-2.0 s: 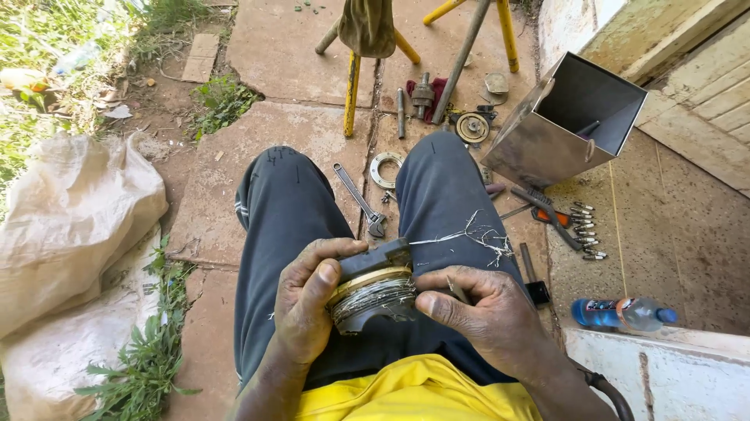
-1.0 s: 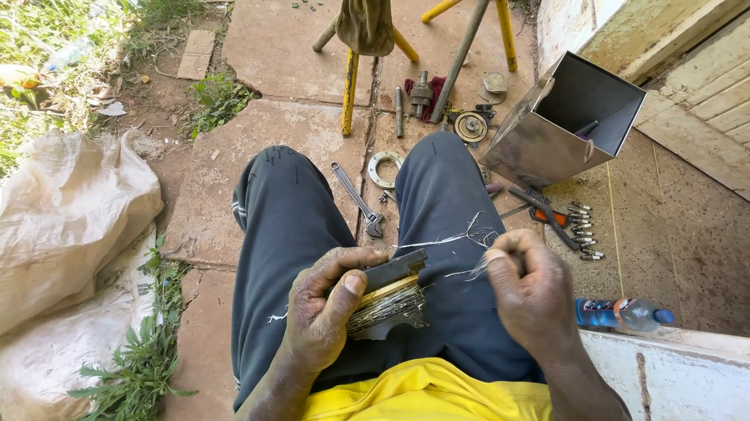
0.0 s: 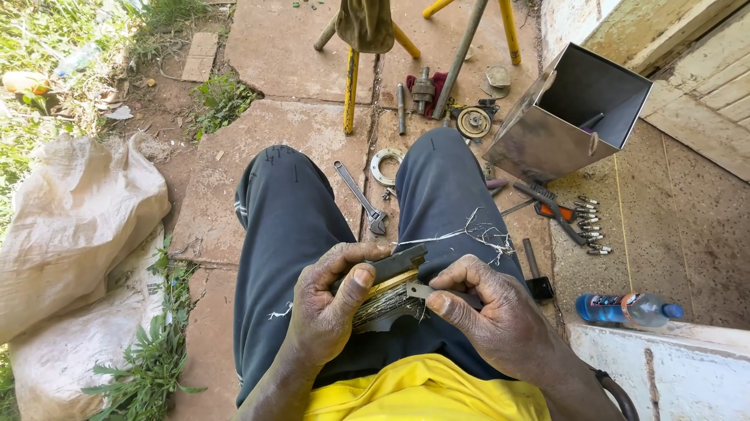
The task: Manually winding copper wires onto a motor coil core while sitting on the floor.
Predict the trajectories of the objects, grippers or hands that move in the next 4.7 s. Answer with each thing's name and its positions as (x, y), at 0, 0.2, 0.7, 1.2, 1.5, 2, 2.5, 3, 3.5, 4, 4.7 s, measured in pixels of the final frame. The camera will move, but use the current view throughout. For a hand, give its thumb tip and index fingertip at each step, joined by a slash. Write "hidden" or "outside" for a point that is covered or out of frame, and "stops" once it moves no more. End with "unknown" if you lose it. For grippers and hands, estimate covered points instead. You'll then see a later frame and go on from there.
wire-wound motor coil core: (386, 292) (387, 292) (388, 293) (390, 301) (391, 310) (401, 306) (400, 312) (399, 279) (403, 278) (403, 275) (397, 272)
flat metal blade with a hole: (438, 296) (438, 297) (440, 299) (425, 308) (429, 297) (431, 303) (423, 308) (432, 308) (432, 303) (432, 302) (434, 295)
left hand: (370, 272)/(384, 254) (371, 274)/(385, 256) (376, 275)/(390, 258) (378, 274)/(394, 267) (380, 275)/(397, 274) (391, 264)/(407, 271) (393, 266)/(404, 282) (376, 260)/(399, 249) (384, 265)/(402, 248) (380, 263)/(398, 245) (375, 260)/(396, 243)
right hand: (434, 304)/(438, 297) (432, 304)/(437, 297) (432, 305)/(437, 300) (425, 318)/(425, 309) (441, 304)/(442, 301) (433, 313)/(438, 297) (433, 308)/(437, 307) (431, 321)/(430, 298) (424, 316)/(431, 291) (422, 313)/(428, 292) (424, 307)/(430, 285)

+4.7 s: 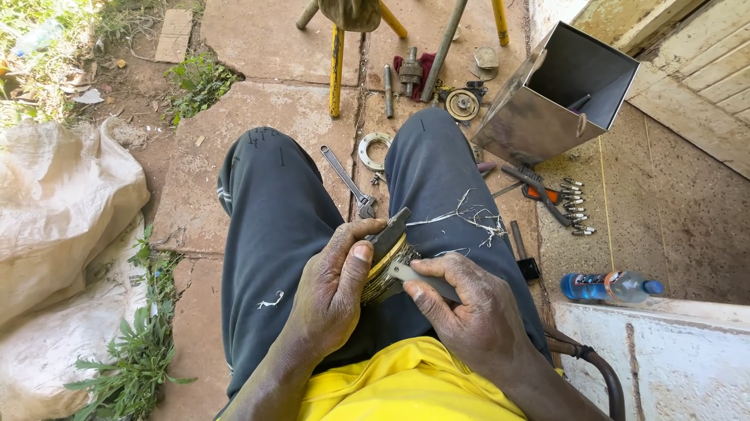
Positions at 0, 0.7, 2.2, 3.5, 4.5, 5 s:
wire-wound motor coil core: (386, 257) (391, 260) (399, 269) (385, 268) (372, 269) (345, 251)
flat metal blade with a hole: (423, 280) (442, 257) (437, 279) (459, 248) (458, 258) (468, 270)
left hand: (362, 245)/(384, 228) (365, 250)/(384, 227) (381, 265)/(397, 242) (351, 254)/(379, 234) (333, 261)/(348, 231) (292, 246)/(312, 212)
right hand: (413, 292)/(420, 269) (441, 278)/(430, 256) (424, 280)/(425, 280) (445, 254)/(443, 264) (441, 258)/(443, 265) (435, 282)/(431, 257)

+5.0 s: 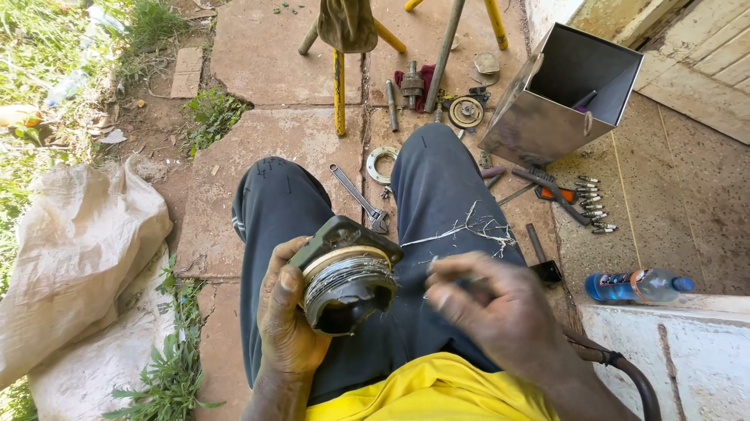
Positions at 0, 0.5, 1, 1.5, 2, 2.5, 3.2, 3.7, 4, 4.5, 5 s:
wire-wound motor coil core: (345, 276) (376, 287) (383, 280) (387, 280) (384, 276) (382, 272) (383, 268) (388, 280) (388, 279) (396, 287) (391, 275)
flat metal blade with a hole: (469, 287) (450, 289) (440, 288) (427, 294) (428, 327) (423, 302) (413, 325) (446, 279) (432, 292) (430, 287) (421, 349)
left hand: (291, 276)/(311, 239) (343, 286)/(371, 244) (357, 299)/(381, 245) (389, 313)/(391, 248) (354, 285)/(382, 238) (360, 286)/(375, 231) (355, 276)/(372, 227) (358, 284)/(388, 239) (395, 311)/(397, 248) (388, 308)/(403, 252) (367, 294)/(384, 240)
right hand: (436, 300)/(431, 275) (426, 296)/(421, 275) (417, 305)/(414, 271) (411, 297)/(413, 282) (415, 337)/(414, 333) (404, 303)/(401, 269) (412, 332)/(407, 321) (423, 290)/(422, 261) (415, 293)/(414, 275) (420, 291)/(423, 286) (408, 353)/(412, 348)

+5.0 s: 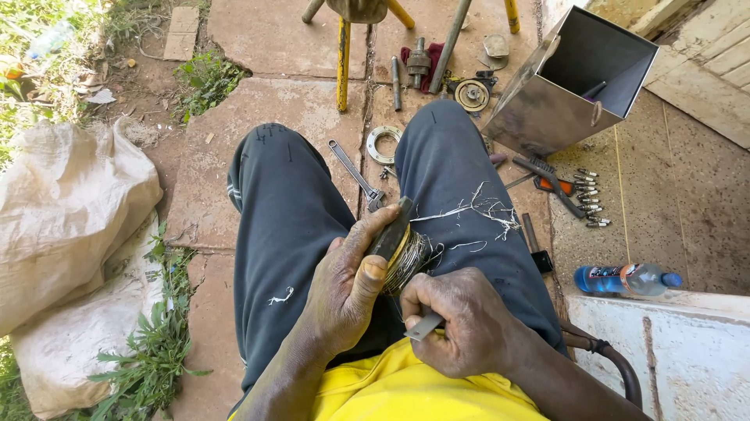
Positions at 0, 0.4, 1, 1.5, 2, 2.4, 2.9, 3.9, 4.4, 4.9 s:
wire-wound motor coil core: (401, 249) (395, 250) (400, 256) (391, 265) (392, 273) (395, 289) (396, 287) (399, 285) stops
flat metal blade with a hole: (425, 325) (436, 262) (433, 267) (449, 260) (445, 247) (438, 281) (435, 284) (443, 278) (436, 284) (435, 283)
left hand: (377, 265)/(393, 214) (384, 276)/(395, 215) (389, 276)/(402, 222) (375, 255)/(389, 223) (389, 260)/(396, 231) (389, 265)/(407, 250) (387, 265)/(407, 249) (383, 259)/(408, 244) (393, 264)/(411, 251) (390, 262)/(409, 251)
right hand: (412, 329)/(417, 324) (418, 264)/(418, 241) (420, 269)/(426, 261) (434, 270)/(426, 253) (451, 265)/(441, 257) (455, 288)/(434, 270) (452, 293)/(436, 281) (457, 289)/(450, 276) (450, 291)/(442, 280) (445, 288)/(438, 278)

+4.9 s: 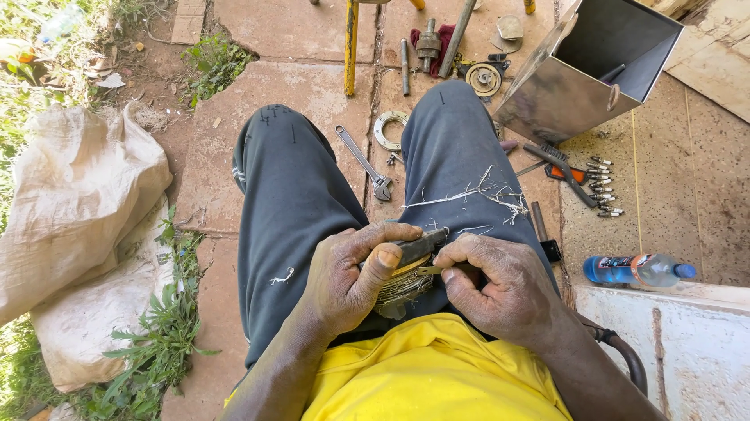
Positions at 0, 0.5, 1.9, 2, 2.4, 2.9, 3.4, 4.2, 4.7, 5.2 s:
wire-wound motor coil core: (408, 272) (406, 260) (402, 247) (402, 247) (401, 243) (396, 237) (391, 232) (386, 243) (397, 268) (402, 272)
flat metal blade with a hole: (441, 270) (442, 257) (437, 284) (441, 281) (429, 251) (427, 259) (420, 314) (494, 226) (436, 257) (432, 264)
left hand: (395, 247)/(415, 238) (389, 243)/(409, 224) (396, 250)/(405, 217) (396, 250)/(404, 218) (390, 247)/(400, 211) (395, 245)/(398, 207) (363, 233)/(379, 190) (354, 225)/(387, 198) (374, 244)/(405, 228) (391, 254)/(413, 235)
right hand: (450, 276)/(444, 265) (460, 270)/(440, 244) (413, 280)/(422, 274) (415, 281)/(423, 273) (432, 266)/(426, 240) (410, 265)/(416, 250) (398, 317)/(401, 313) (472, 238)/(480, 216) (445, 268)/(436, 257) (446, 273)/(439, 261)

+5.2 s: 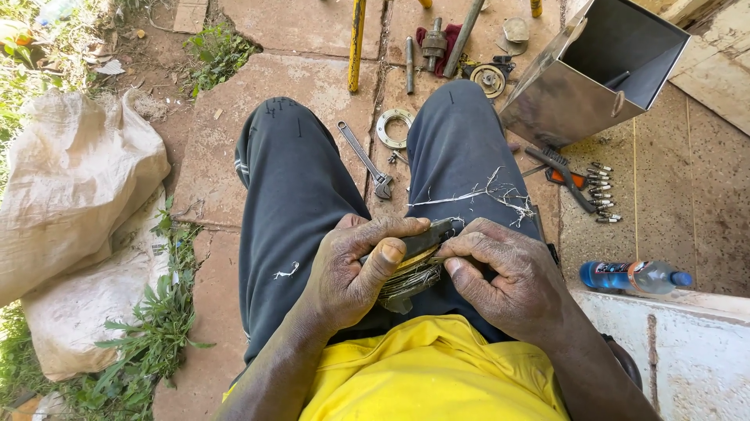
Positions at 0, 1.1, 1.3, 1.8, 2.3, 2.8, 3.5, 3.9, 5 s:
wire-wound motor coil core: (410, 264) (412, 264) (413, 267) (410, 273) (411, 271) (413, 268) (420, 250) (420, 247) (416, 241)
flat metal blade with a hole: (438, 258) (455, 250) (440, 260) (420, 268) (447, 265) (448, 266) (436, 248) (438, 246) (446, 257)
left hand: (401, 246)/(421, 228) (399, 246)/(421, 228) (400, 249)/(423, 233) (404, 252)/(422, 238) (404, 248)/(423, 238) (395, 241)/(428, 225) (405, 250)/(421, 213) (408, 253)/(419, 214) (416, 260)/(422, 212)
right hand: (452, 268)/(446, 256) (461, 265)/(455, 247) (453, 272)/(449, 256) (440, 280)/(435, 265) (451, 276)/(447, 255) (445, 268)/(437, 257) (449, 261)/(446, 242) (448, 255)/(444, 238) (436, 256)/(440, 244)

